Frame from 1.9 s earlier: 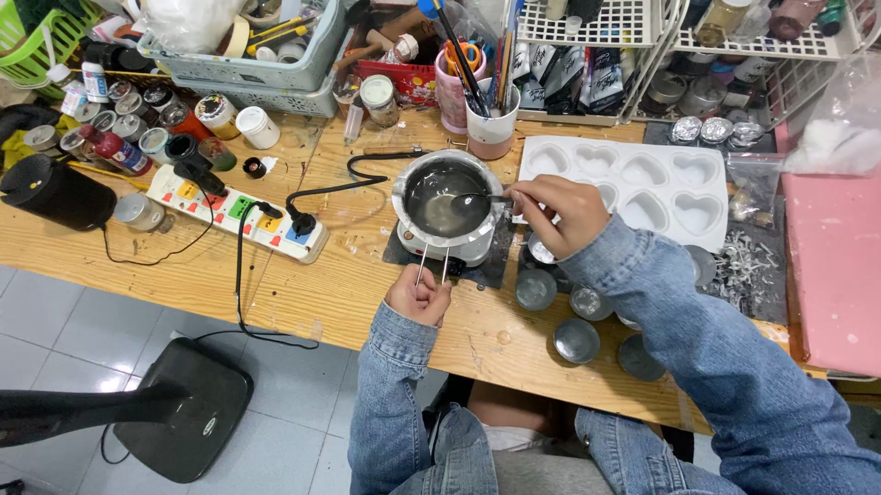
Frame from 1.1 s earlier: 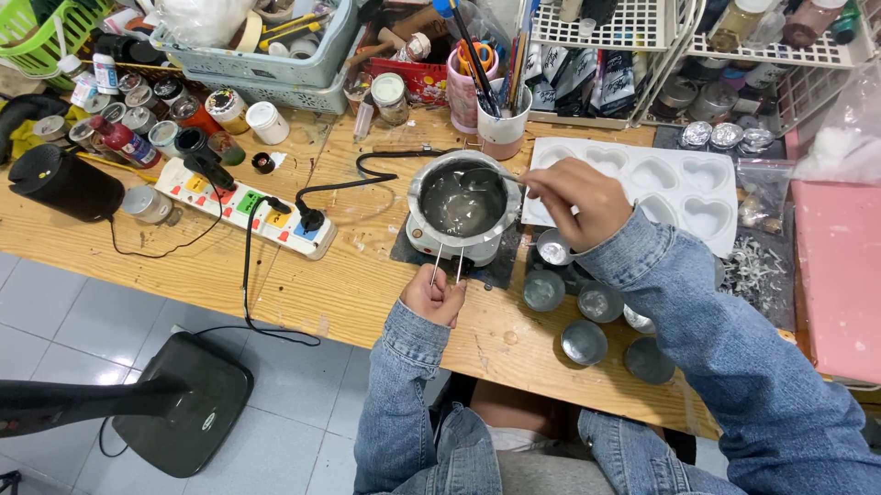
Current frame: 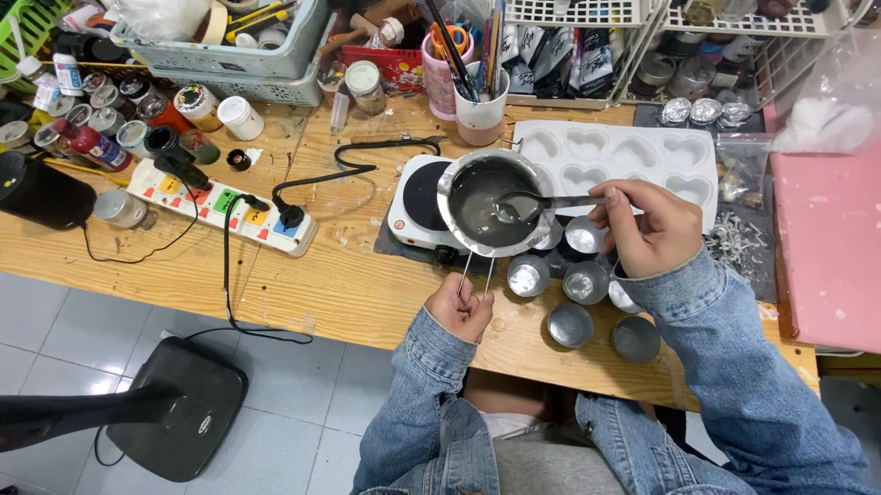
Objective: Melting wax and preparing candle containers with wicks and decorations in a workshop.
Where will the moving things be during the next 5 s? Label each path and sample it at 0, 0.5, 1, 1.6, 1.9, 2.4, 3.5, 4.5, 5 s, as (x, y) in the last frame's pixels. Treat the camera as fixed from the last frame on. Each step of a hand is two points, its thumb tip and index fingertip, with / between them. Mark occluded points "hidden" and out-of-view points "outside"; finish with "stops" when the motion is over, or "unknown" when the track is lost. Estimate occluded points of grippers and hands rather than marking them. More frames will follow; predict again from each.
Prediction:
steel melting pot with wire handle: (494, 202) (496, 202) (465, 196) (463, 197) (472, 199) (527, 203) (533, 202) (521, 200) (562, 206)
metal spoon: (551, 203) (563, 208) (608, 210) (604, 221) (610, 218) (616, 203) (646, 218) (663, 223) (637, 210)
left hand: (493, 297)/(469, 306) (498, 298)/(474, 310) (476, 294)/(455, 301) (473, 296)/(451, 304) (480, 297)/(457, 306) (520, 304)/(497, 312) (529, 302)/(508, 310) (520, 302)/(498, 311) (550, 310)/(529, 313)
right hand: (610, 194)/(595, 192) (648, 180)/(625, 184) (702, 187)/(677, 189) (650, 220)/(634, 217) (673, 220)/(657, 216) (694, 207)/(676, 203) (745, 199)/(720, 201) (728, 230)/(710, 224) (712, 223)/(692, 219)

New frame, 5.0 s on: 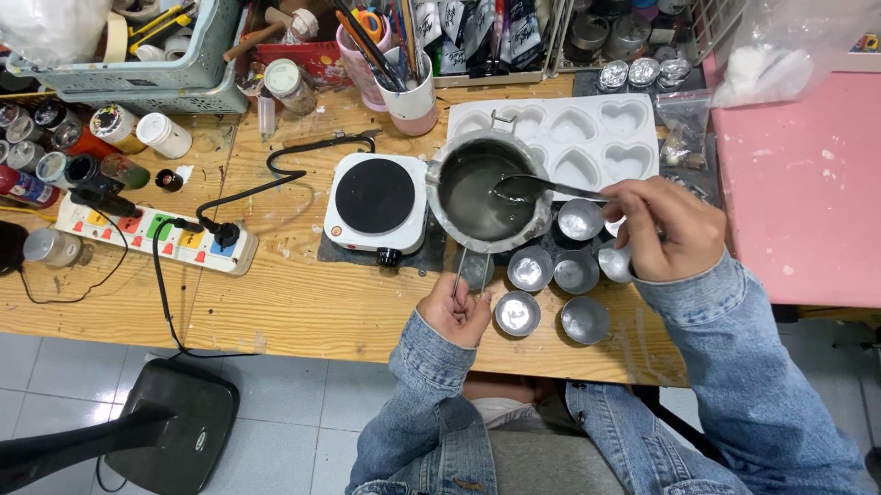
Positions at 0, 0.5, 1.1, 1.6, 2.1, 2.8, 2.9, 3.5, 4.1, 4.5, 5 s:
steel melting pot with wire handle: (489, 191) (512, 198) (519, 198) (498, 192) (490, 188) (507, 192) (506, 192) (493, 188) (482, 187) (517, 191) (557, 198)
metal spoon: (553, 188) (575, 208) (593, 201) (633, 190) (637, 204) (575, 195) (581, 194) (637, 189) (640, 189) (594, 191) (631, 209)
left hand: (491, 299)/(470, 305) (509, 304)/(483, 315) (516, 303)/(492, 311) (500, 294)/(480, 303) (493, 289)/(471, 300) (506, 295)/(483, 302) (506, 294)/(484, 302) (497, 287)/(475, 296) (488, 286)/(468, 295) (514, 294)/(491, 301) (543, 298)/(517, 306)
right hand: (626, 193)/(608, 190) (656, 185)/(636, 187) (683, 178)/(662, 180) (739, 165)/(714, 171) (685, 211)/(669, 209) (642, 188)/(627, 187) (658, 176)/(639, 178) (736, 166)/(713, 172) (716, 190)/(698, 191) (670, 197)/(653, 196) (723, 185)/(699, 191)

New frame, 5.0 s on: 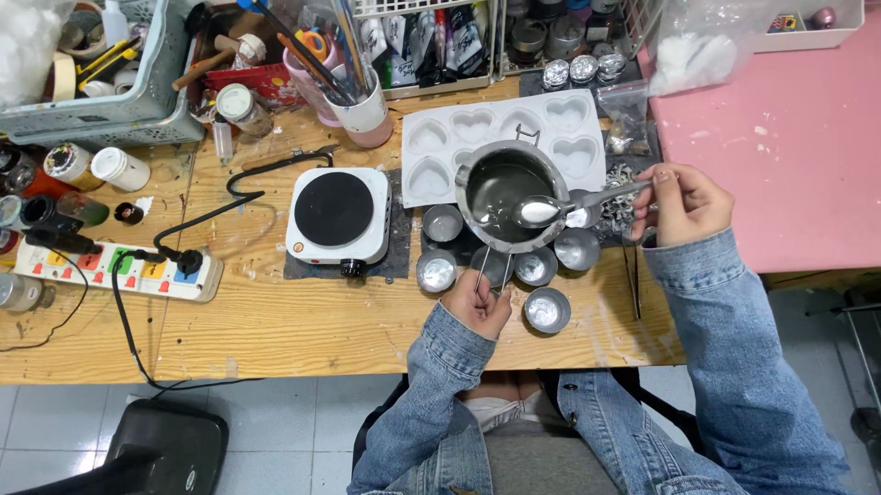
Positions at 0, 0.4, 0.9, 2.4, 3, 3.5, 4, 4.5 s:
steel melting pot with wire handle: (512, 197) (497, 192) (492, 190) (472, 188) (400, 197) (364, 215) (376, 213) (360, 217)
metal spoon: (584, 201) (622, 189) (628, 188) (638, 187) (624, 142) (453, 168) (427, 202) (450, 186)
left hand: (510, 295)/(485, 306) (499, 291)/(477, 300) (495, 286)/(472, 297) (478, 288)/(458, 297) (418, 302)/(396, 312) (391, 316)/(366, 331) (402, 312)/(383, 328) (391, 314)/(371, 330)
right hand: (662, 170)/(643, 178) (713, 163)/(691, 170) (687, 179)/(674, 186) (713, 171)/(697, 174) (726, 129)/(702, 140) (529, 159)/(510, 157) (479, 159)/(466, 167) (507, 132)/(495, 145)

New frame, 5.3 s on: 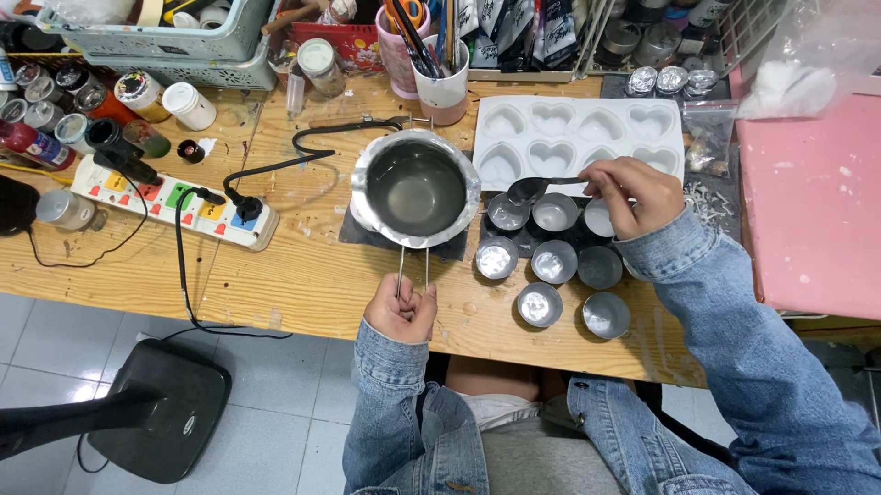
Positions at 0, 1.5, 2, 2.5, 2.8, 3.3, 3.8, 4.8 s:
steel melting pot with wire handle: (416, 188) (449, 183) (456, 187) (497, 190) (526, 193) (531, 190) (536, 190) (580, 198)
metal spoon: (556, 183) (614, 191) (604, 195) (589, 177) (590, 196) (657, 196) (675, 205) (670, 211)
left hand: (434, 290)/(413, 302) (458, 288)/(436, 298) (461, 290)/(441, 299) (493, 294)/(474, 301) (514, 297)/(492, 303) (517, 293)/(494, 301) (520, 293)/(497, 298) (551, 299)/(529, 300)
right hand: (597, 175)/(587, 171) (691, 160)/(671, 168) (655, 188)/(643, 186) (675, 175)/(656, 178) (663, 179)/(646, 182) (750, 170)/(725, 177) (739, 202)/(723, 210) (766, 188)/(743, 193)

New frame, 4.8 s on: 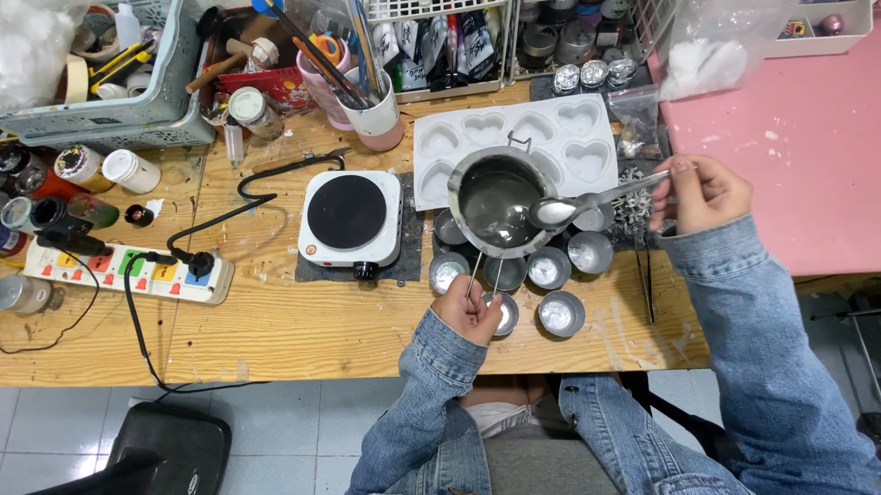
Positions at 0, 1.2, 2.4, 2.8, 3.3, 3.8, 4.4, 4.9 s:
steel melting pot with wire handle: (502, 202) (428, 208) (337, 197) (318, 191) stops
metal spoon: (597, 198) (447, 195) (356, 213) stops
left hand: (502, 301)/(481, 306) (437, 310)/(415, 323) (321, 277)/(313, 272) (269, 314)/(228, 306) (562, 300)/(553, 287) (624, 202)/(623, 192) (613, 197)/(613, 193) (623, 209)/(627, 190)
right hand: (679, 162)/(661, 170) (556, 219)/(522, 206) (487, 242)/(480, 208) (660, 209)/(666, 194) (640, 216)/(648, 193) (635, 195)/(639, 188) (647, 206)/(650, 191) (652, 194)/(654, 192)

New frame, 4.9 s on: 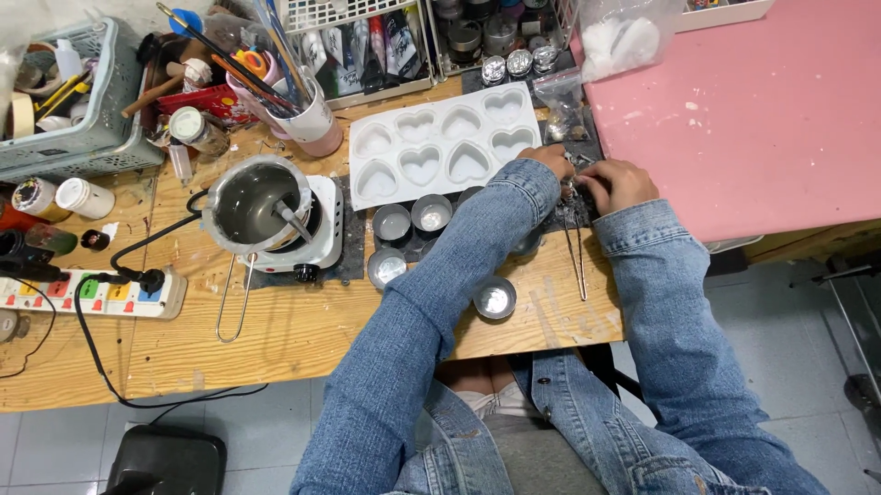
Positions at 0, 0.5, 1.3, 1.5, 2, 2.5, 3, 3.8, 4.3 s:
small candle wick with metal tab: hidden (580, 167) (588, 146) (562, 151) (453, 267) (406, 233) (391, 227) (391, 227) (388, 217)
left hand: (565, 196)/(569, 178) (567, 187)/(572, 174) (571, 53)/(580, 34) (552, 156)/(562, 131) (433, 286)/(433, 263) (371, 261)/(374, 239) (378, 277)/(377, 268) (380, 279)/(378, 270) (487, 248)/(483, 232)
right hand: (584, 179)/(587, 176) (588, 170)/(589, 171) (595, 150)/(593, 148) (565, 166)/(560, 158) (456, 273)/(445, 267) (402, 238)/(394, 230) (384, 232)/(384, 225) (388, 232)/(389, 225) (551, 155)/(554, 139)

